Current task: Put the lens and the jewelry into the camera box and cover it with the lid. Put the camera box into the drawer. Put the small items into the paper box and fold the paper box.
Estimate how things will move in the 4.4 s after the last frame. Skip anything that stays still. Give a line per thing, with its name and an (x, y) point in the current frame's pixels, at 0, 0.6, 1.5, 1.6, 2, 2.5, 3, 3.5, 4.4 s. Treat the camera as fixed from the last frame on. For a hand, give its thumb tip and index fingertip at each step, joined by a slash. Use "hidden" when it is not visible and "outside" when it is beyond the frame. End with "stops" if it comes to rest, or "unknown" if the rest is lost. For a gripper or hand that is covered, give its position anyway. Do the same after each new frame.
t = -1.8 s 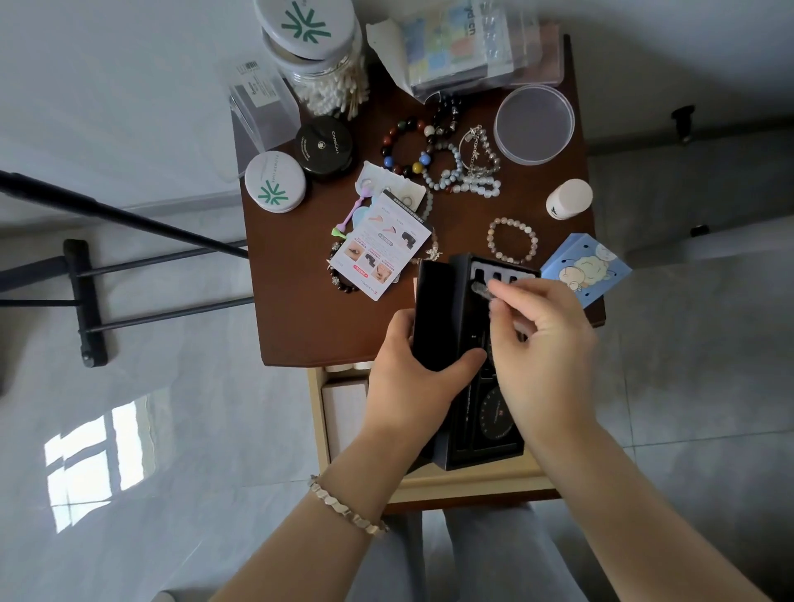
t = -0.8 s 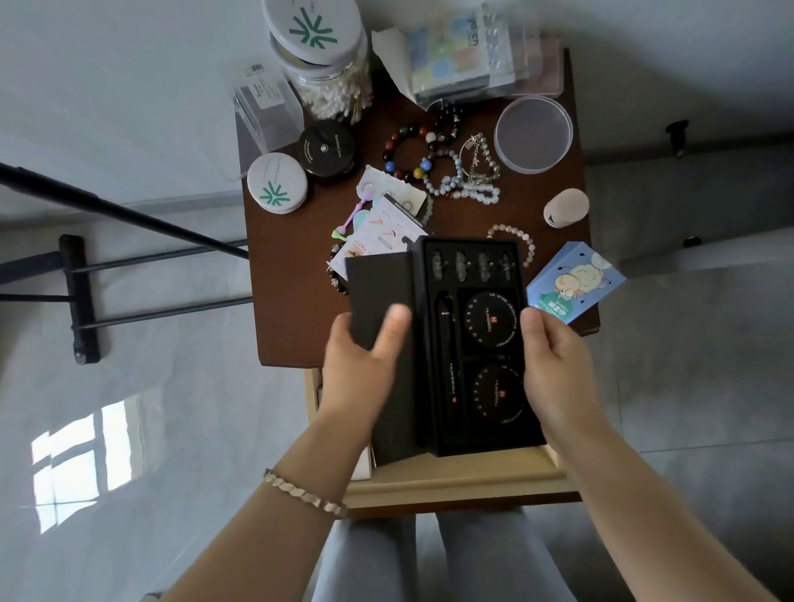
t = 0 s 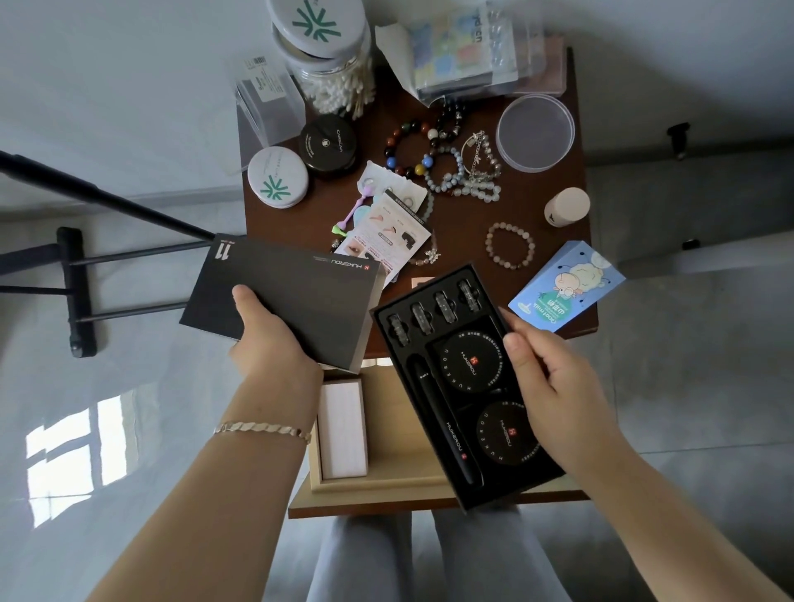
black inner box tray: (469, 385) (462, 436) (504, 365) (502, 362) hidden hidden hidden hidden hidden
black box sleeve lid: (285, 299) (333, 295) (389, 331) (378, 345) (428, 381) (437, 427) (408, 431) (415, 430) (415, 430)
silver Hydron paper box with flap: (422, 72) (422, 72) (422, 72) (422, 72) (422, 72) (422, 72) (422, 72) (422, 72) (448, 69)
left hand: (245, 278)/(268, 300) (294, 257)/(295, 278) (307, 289)/(258, 284) (305, 260)/(300, 262) (337, 317)/(360, 330) (348, 398)/(349, 377) (347, 397)/(356, 366) (358, 310)/(371, 307) (431, 69)/(426, 66)
right hand: (508, 332)/(491, 298) (469, 357)/(449, 329) (562, 329)/(535, 338) (563, 317)/(538, 329) (497, 319)/(493, 302) (462, 397)/(465, 381) (430, 408)/(427, 391) (449, 322)/(433, 325) (518, 76)/(520, 65)

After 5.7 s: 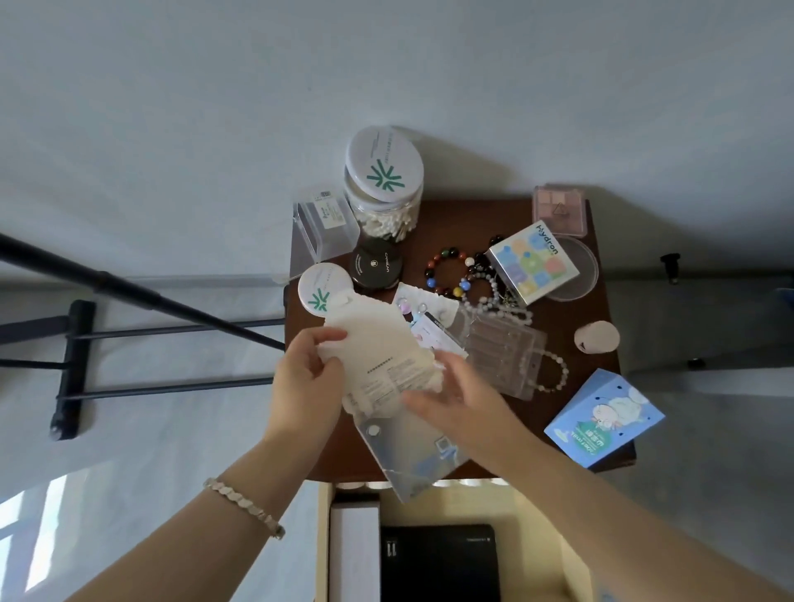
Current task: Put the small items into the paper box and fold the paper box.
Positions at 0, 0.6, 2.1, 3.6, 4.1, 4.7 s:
silver Hydron paper box with flap: (395, 403) (330, 410) (387, 446) (313, 423) (327, 431) (383, 461)
white blister pack: (426, 304) (414, 300) (392, 420) hidden hidden hidden
blue blister pack: (401, 331) (401, 331) hidden (395, 349) (412, 316) hidden
left hand: (324, 355)/(347, 335) (331, 384)/(302, 348) (405, 458)/(394, 360) (311, 423)/(286, 363) (329, 427)/(299, 364) (389, 474)/(385, 368)
right hand: (398, 392)/(412, 355) (420, 296)/(433, 275) (399, 418)/(397, 407) (392, 336)/(408, 349) (413, 310)/(405, 296) (387, 461)/(372, 460)

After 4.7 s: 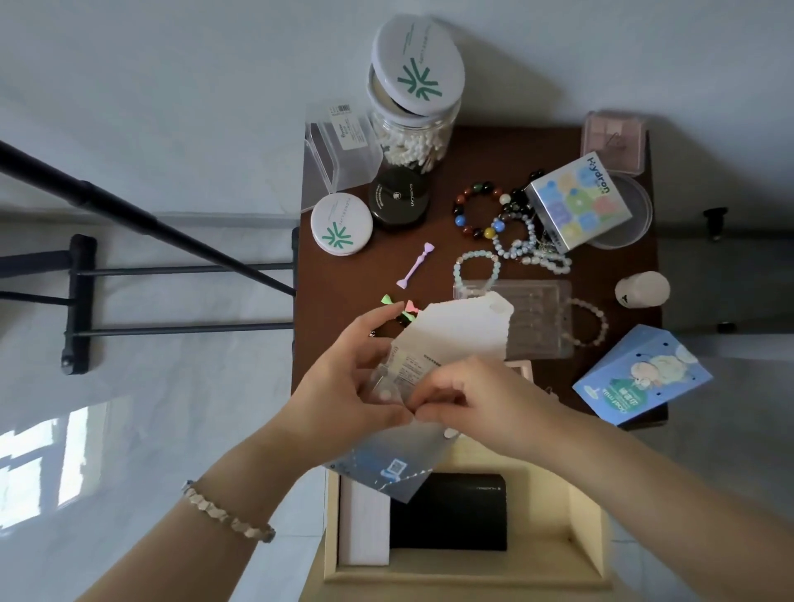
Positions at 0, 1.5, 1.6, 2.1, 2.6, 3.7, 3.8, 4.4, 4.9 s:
silver Hydron paper box with flap: (409, 410) (327, 367) (317, 364) (323, 367) (361, 393) (484, 437) (478, 431) (532, 413) (524, 446)
yellow blister pack: hidden (445, 373) (445, 373) (432, 335) (466, 375) (531, 454) (541, 450) (623, 425) hidden
printed instruction card: hidden (424, 357) (396, 317) (378, 267) stops
left hand: (414, 423)/(413, 309) (272, 331)/(290, 362) (259, 332)/(276, 366) (268, 335)/(286, 366) (315, 347)/(332, 381) (432, 354)/(462, 394) (428, 351)/(456, 394) (508, 392)/(506, 352) (476, 391)/(497, 375)
right hand: (411, 410)/(394, 408) (417, 321)/(426, 305) (405, 299)/(421, 291) (418, 361)/(443, 331) (438, 381)/(440, 367) (515, 450)/(487, 428) (523, 444)/(501, 406) (576, 401)/(584, 379) (568, 401)/(575, 385)

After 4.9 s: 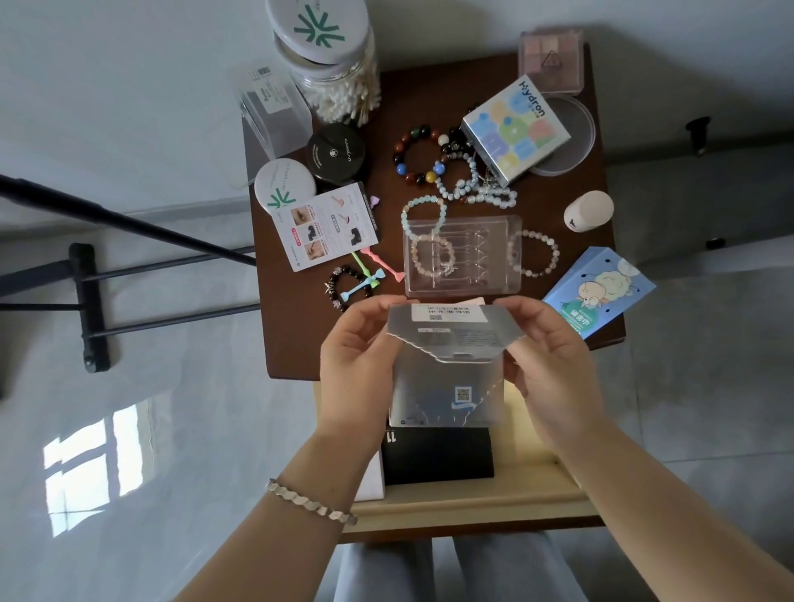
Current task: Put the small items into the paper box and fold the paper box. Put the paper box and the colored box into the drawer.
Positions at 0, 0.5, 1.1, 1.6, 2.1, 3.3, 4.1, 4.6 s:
silver Hydron paper box with flap: (448, 366) (455, 374) (431, 388) (412, 376) (415, 362) (417, 405) (412, 461) (412, 457)
left hand: (404, 323)/(413, 305) (409, 312)/(438, 295) (383, 339)/(409, 326) (382, 330)/(381, 324) (385, 307)/(384, 300) (370, 381)/(371, 378) (352, 420)/(361, 401) (363, 409)/(374, 406)
right hand: (489, 322)/(490, 305) (488, 325)/(495, 312) (473, 380)/(461, 338) (430, 394)/(428, 381) (436, 374)/(435, 387) (421, 419)/(421, 383) (419, 455)/(439, 446) (417, 416)/(411, 412)

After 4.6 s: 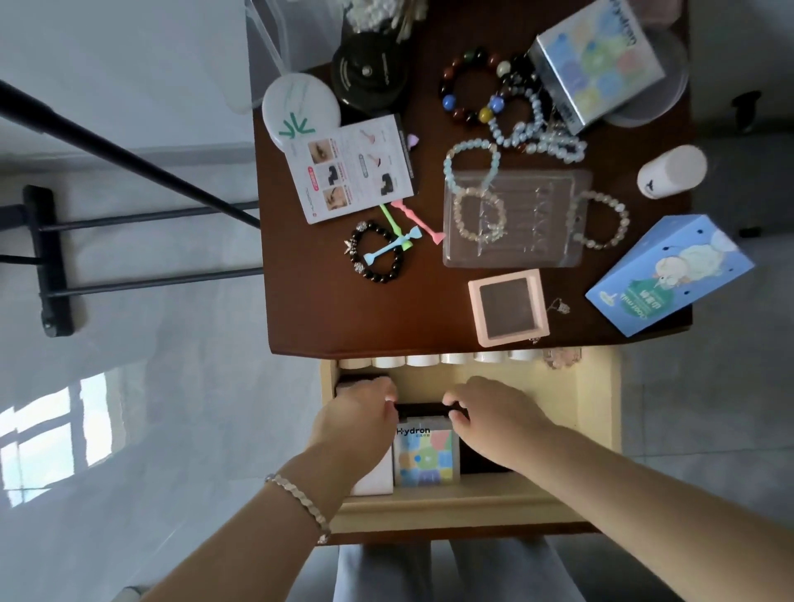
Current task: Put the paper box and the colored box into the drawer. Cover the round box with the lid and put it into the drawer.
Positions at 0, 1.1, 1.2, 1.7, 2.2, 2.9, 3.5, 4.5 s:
colorful Hydron box: (599, 60) (533, 343) (528, 396) (505, 426) (499, 446) stops
printed instruction card: (350, 168) (350, 168) (350, 168) (350, 168) (350, 168) (354, 164) (362, 213) (362, 213)
small white round box with green logo: (300, 112) (300, 112) (300, 112) (300, 112) (300, 112) (309, 111) (296, 187) (471, 299)
black round jar: (370, 72) (370, 72) (370, 72) (370, 72) (370, 72) (370, 72) (361, 70) (568, 288)
left hand: (385, 391)/(396, 388) (502, 326)/(501, 333) (499, 368)/(499, 371) (432, 423)/(440, 388) (426, 403)/(435, 401) (317, 102)/(260, 105) (302, 184)/(266, 152) (481, 322)/(494, 258)
right hand: (448, 402)/(437, 396) (510, 407)/(553, 269) (514, 411)/(528, 323) (505, 415)/(490, 386) (523, 417)/(500, 380) (426, 112)/(407, 117) (337, 107)/(386, 28) (541, 361)/(534, 234)

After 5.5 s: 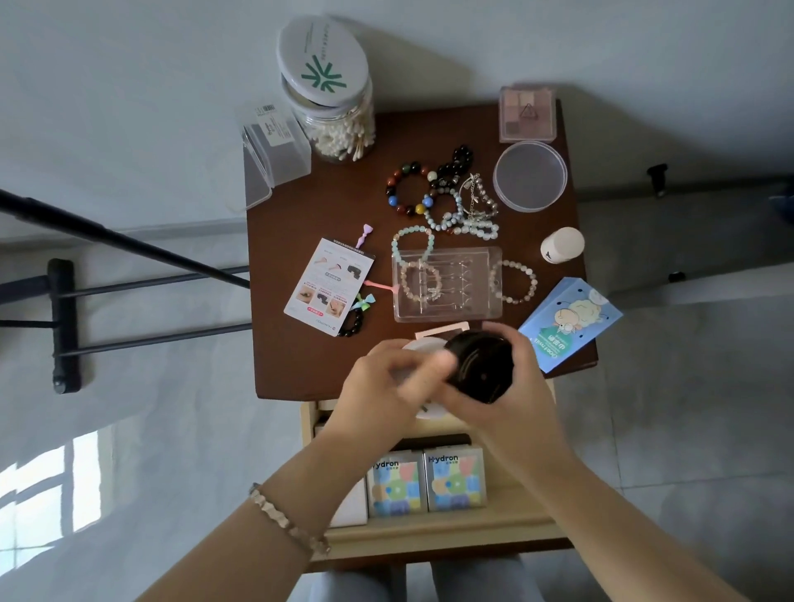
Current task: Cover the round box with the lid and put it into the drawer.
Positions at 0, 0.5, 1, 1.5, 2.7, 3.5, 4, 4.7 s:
small white round box with green logo: (426, 372) (428, 396) (485, 447) hidden hidden hidden hidden (483, 457)
black round jar: (478, 366) (459, 411) (481, 470) (460, 477) hidden (497, 511) (469, 479) (484, 481)
large white round box with green logo: (323, 61) (323, 61) (323, 61) (323, 61) (318, 126) (569, 457) (517, 468) (524, 451)
left hand: (451, 348)/(459, 363) (447, 380)/(448, 366) (423, 439)/(421, 427) (393, 414)/(404, 412) (260, 189)/(290, 197) (537, 447)/(531, 440) (466, 478)/(455, 436) (474, 480)/(473, 452)
right hand: (424, 387)/(468, 325) (468, 384)/(467, 364) (467, 462)/(466, 441) (452, 462)/(452, 431) (292, 170)/(347, 102) (575, 434)/(567, 416) (510, 447)/(504, 438) (479, 483)/(472, 441)

